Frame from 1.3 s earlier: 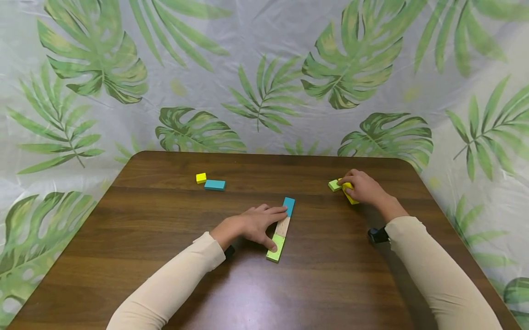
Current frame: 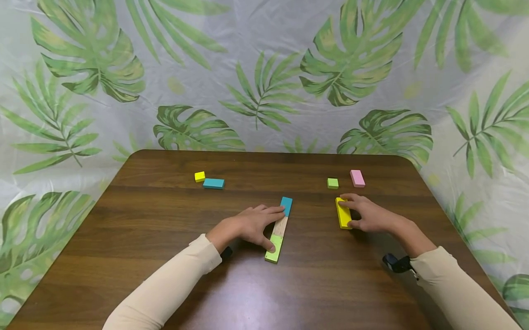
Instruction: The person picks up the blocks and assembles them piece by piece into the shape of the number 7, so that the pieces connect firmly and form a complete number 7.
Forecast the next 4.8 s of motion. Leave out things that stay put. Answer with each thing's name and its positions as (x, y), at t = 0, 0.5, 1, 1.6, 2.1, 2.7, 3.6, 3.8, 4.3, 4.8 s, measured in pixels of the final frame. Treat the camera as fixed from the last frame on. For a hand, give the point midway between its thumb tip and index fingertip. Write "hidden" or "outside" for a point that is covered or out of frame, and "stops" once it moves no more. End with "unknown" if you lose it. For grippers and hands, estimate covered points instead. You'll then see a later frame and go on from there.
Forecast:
long yellow block: (343, 213) (343, 216) (337, 213) (318, 209) (305, 199) (294, 188) (286, 189) stops
right hand: (345, 213) (345, 208) (341, 205) (321, 200) (309, 191) (299, 179) (290, 181) stops

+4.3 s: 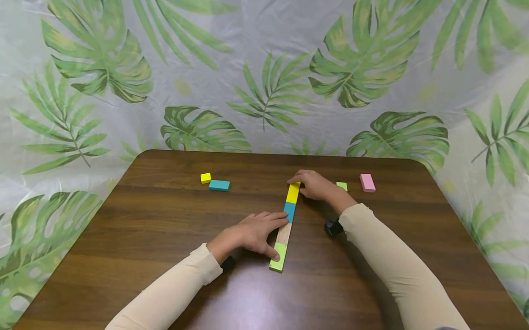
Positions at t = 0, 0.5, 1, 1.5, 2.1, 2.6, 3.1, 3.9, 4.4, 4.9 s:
small light green block: (342, 185) (342, 185) (342, 185) (342, 185) (342, 185) (341, 187) (335, 184) (329, 182) (326, 180) (321, 178)
right hand: (297, 185) (297, 186) (296, 187) (301, 186) (333, 178) (341, 186) (335, 183) (326, 179) (325, 178) (322, 176)

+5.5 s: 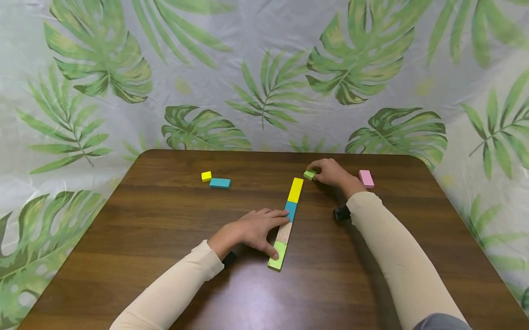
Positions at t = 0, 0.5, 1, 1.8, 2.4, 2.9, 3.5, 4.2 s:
small light green block: (309, 174) (305, 175) (301, 175) stops
right hand: (314, 174) (310, 173) (305, 175) stops

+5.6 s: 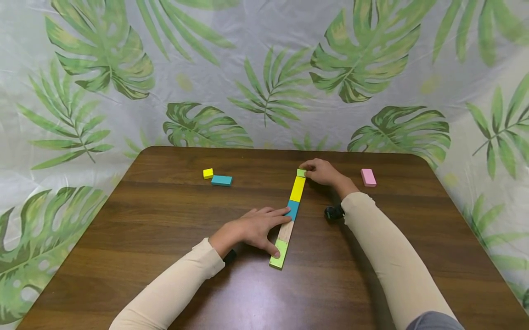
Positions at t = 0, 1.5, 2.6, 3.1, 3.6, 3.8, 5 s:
pink block: (368, 177) (368, 179) (365, 181) (364, 180) (347, 176) (340, 174) (309, 161)
right hand: (306, 168) (368, 173) (369, 180) (368, 180) (352, 176) (345, 174) (316, 161)

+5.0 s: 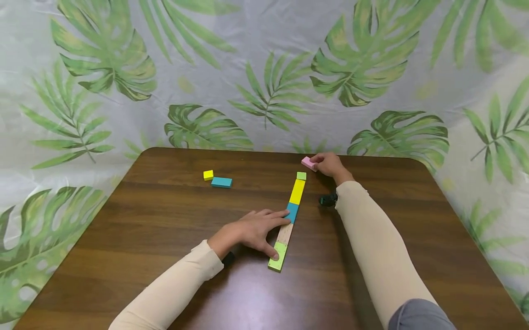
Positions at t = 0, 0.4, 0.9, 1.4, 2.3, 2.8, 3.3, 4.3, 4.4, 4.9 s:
pink block: (309, 164) (303, 162) (291, 164) (286, 167) (285, 174) stops
right hand: (316, 163) (309, 162) (298, 163) (293, 167) (293, 172) (293, 173) (294, 169) (296, 172) (296, 171) (302, 173)

